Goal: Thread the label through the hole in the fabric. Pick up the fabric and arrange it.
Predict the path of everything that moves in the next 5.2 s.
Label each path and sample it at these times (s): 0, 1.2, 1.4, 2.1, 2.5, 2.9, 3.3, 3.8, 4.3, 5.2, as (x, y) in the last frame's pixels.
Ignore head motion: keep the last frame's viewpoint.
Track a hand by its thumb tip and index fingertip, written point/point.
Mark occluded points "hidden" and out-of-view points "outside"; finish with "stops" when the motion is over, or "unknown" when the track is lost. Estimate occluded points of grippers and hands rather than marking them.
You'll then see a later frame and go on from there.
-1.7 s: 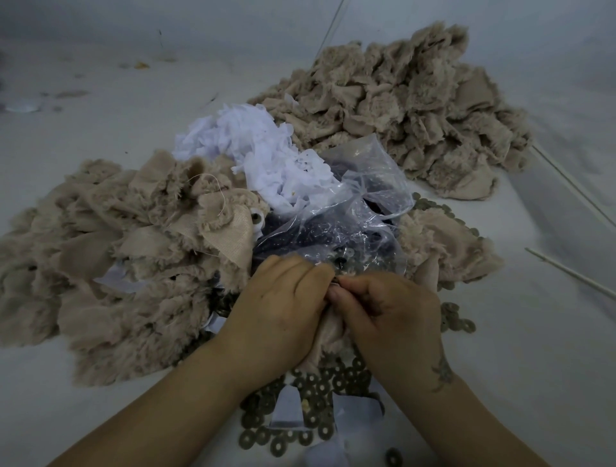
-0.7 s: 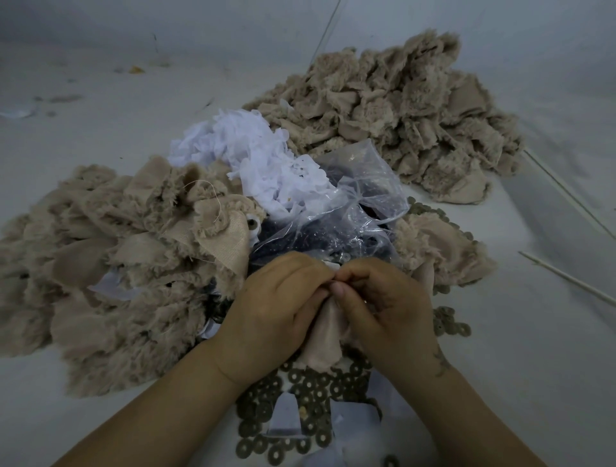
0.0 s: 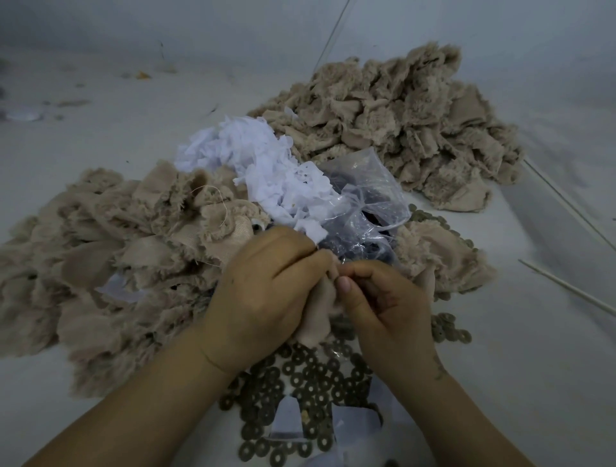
beige furry fabric piece with white label: (316, 310) (168, 261) stops
beige furry fabric piece: (442, 257) (351, 215) (329, 248) (330, 291) (357, 296) (357, 283) (340, 269) (331, 287) (335, 307) (327, 328)
left hand: (320, 248)/(318, 248) (345, 232)/(323, 283) (330, 250)/(339, 233) (316, 241)/(322, 243) (346, 300)/(341, 270) (320, 256)/(334, 258) (306, 248)/(326, 261) (284, 276)/(289, 285) (329, 267)/(337, 269) (336, 271)/(335, 286)
right hand: (344, 273)/(331, 269) (383, 245)/(377, 250) (348, 281)/(346, 275) (324, 293)/(319, 277) (355, 260)/(318, 273) (363, 286)/(329, 278) (432, 258)/(327, 261) (362, 263)/(330, 261) (350, 267)/(331, 266) (340, 285)/(307, 274)

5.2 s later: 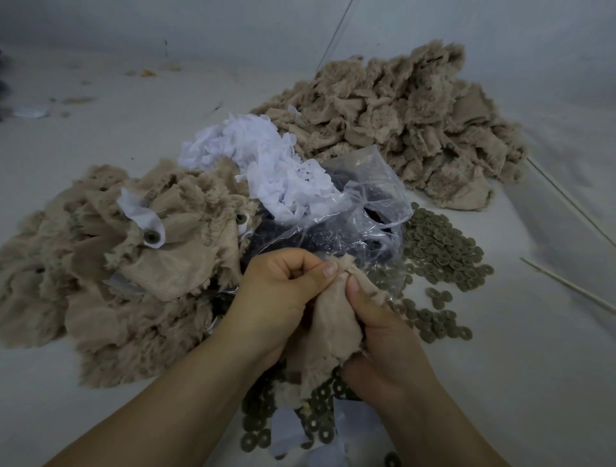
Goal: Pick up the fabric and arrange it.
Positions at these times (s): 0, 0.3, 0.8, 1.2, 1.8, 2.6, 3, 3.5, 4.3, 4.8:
beige furry fabric piece: (329, 323) (335, 324) (328, 311) (329, 306) (330, 305) (334, 311) (338, 315) (339, 317) (336, 314) (343, 320)
left hand: (339, 267)/(338, 281) (344, 274)/(337, 282) (323, 266)/(320, 276) (324, 265)/(321, 276) (327, 264)/(321, 274) (331, 267)/(325, 278) (343, 283)/(330, 286) (335, 278)/(327, 283) (340, 274)/(333, 273) (342, 285)/(333, 288)
right hand: (342, 281)/(310, 269) (350, 274)/(322, 269) (396, 237)/(389, 239) (376, 230)/(364, 226) (381, 226)/(376, 230) (345, 311)/(341, 311) (338, 295)/(335, 282) (343, 292)/(343, 272) (335, 295)/(328, 268) (343, 295)/(340, 280)

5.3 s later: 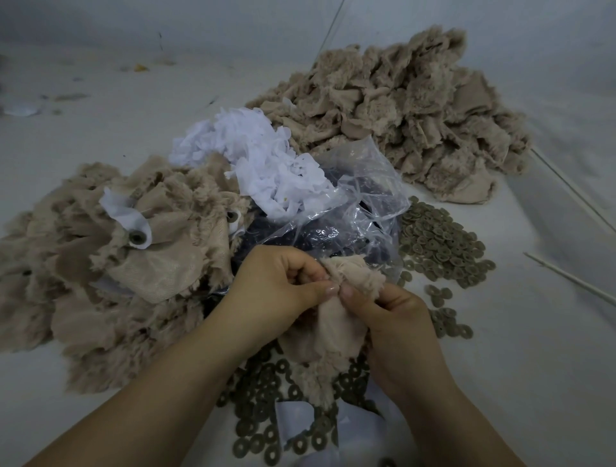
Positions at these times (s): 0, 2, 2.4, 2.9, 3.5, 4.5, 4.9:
left hand: (335, 285)/(327, 286) (332, 301)/(354, 292) (330, 304)/(349, 296) (331, 305)/(350, 295) (332, 301)/(352, 298) (339, 296)/(342, 291) (346, 298)/(349, 290)
right hand: (342, 290)/(333, 286) (409, 277)/(400, 272) (406, 276)/(405, 275) (407, 271)/(407, 272) (376, 254)/(377, 247) (352, 273)/(333, 276) (350, 270)/(339, 282)

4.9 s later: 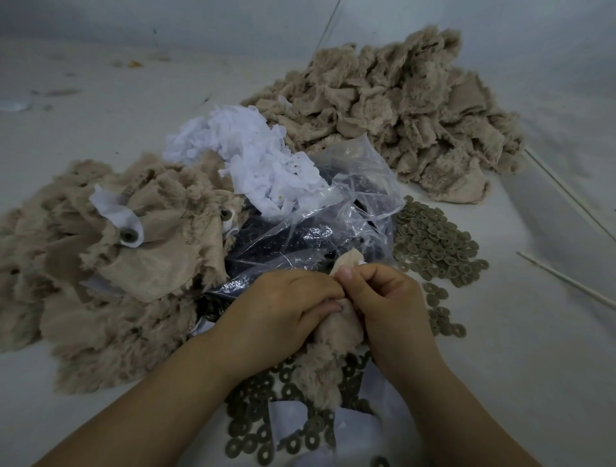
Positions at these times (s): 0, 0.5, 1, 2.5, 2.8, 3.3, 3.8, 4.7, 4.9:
beige furry fabric piece: (335, 333) (327, 332) (325, 325) (329, 319) (337, 325) (336, 328) (332, 329) (325, 324) (314, 329)
olive round washer: hidden hidden (334, 275) (331, 280) (346, 293) (338, 304) (331, 315) (311, 312) (305, 316)
left hand: (340, 298)/(343, 289) (331, 288)/(337, 263) (331, 282)/(328, 268) (321, 285)/(326, 271) (325, 292)/(335, 281) (339, 275)/(318, 297) (317, 269)/(324, 285) (314, 278)/(316, 284) (314, 280)/(315, 288)
right hand: (344, 270)/(333, 281) (329, 285)/(320, 283) (340, 282)/(336, 263) (390, 250)/(377, 289) (356, 270)/(345, 301) (340, 294)/(315, 277) (343, 278)/(313, 279) (394, 222)/(387, 242) (360, 238)/(358, 250)

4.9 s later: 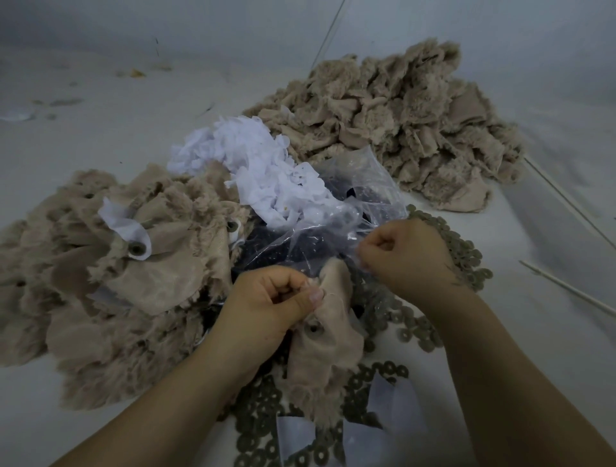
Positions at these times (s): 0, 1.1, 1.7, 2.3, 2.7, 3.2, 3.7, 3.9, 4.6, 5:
beige furry fabric piece: (323, 342) (320, 334) (330, 331) (337, 332) (336, 333) (336, 335) (340, 339) stops
olive round washer: (314, 328) (310, 315) (329, 316) (335, 318) (336, 317) (338, 316) (346, 320) (340, 318) (341, 319) (338, 313)
left hand: (322, 293)/(324, 300) (312, 279)/(313, 285) (330, 282)/(330, 283) (341, 288)/(334, 292) (339, 284)/(329, 292) (339, 283)/(339, 290) (341, 290)/(343, 295) (341, 285)/(343, 292) (351, 284)/(340, 286) (340, 280)/(338, 283)
right hand: (365, 248)/(364, 261) (364, 297)/(360, 294) (344, 290)/(325, 288) (343, 290)/(331, 284) (355, 264)/(330, 291) (349, 279)/(337, 286) (354, 277)/(353, 308) (353, 273)/(352, 302) (349, 274)/(363, 312) (347, 278)/(354, 303)

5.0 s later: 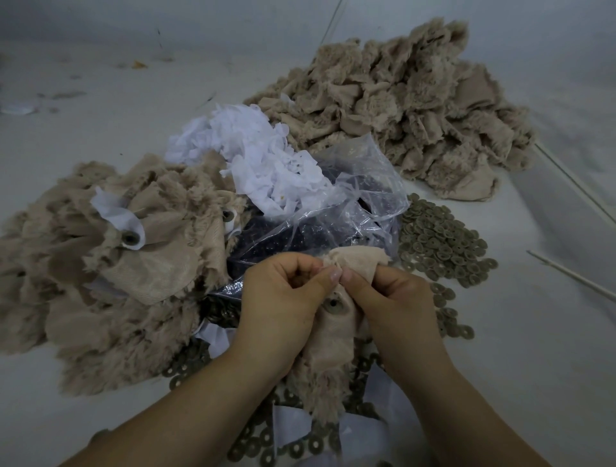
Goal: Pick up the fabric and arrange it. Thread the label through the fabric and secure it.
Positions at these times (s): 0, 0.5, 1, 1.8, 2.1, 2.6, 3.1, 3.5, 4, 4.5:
beige furry fabric piece: (333, 330) (337, 335) (340, 335) (335, 334) (334, 336) (326, 322) (329, 313) (328, 317) (337, 350) (327, 342)
white ribbon label: hidden hidden hidden hidden hidden hidden hidden hidden (344, 274) (354, 322)
olive round washer: (334, 303) (343, 307) (345, 306) (340, 306) (334, 309) (323, 299) (331, 288) (327, 294) hidden hidden
small black plastic stud: hidden hidden hidden (345, 280) (338, 282) (332, 268) (339, 256) (335, 264) hidden hidden
left hand: (336, 269)/(334, 273) (345, 279)/(340, 277) (343, 277)/(341, 275) (335, 288)/(327, 276) (331, 280)/(337, 279) (279, 192)/(282, 175) (318, 188)/(309, 204) (322, 206)/(298, 227) (331, 283)/(319, 292) (337, 280)/(336, 279)
right hand: (344, 267)/(352, 293) (347, 271)/(336, 276) (350, 263)/(354, 294) (352, 264)/(350, 297) (341, 266)/(335, 275) (334, 259)/(343, 281) (347, 249)/(356, 248) (338, 253)/(356, 249) (344, 261)/(371, 211) (349, 267)/(366, 242)

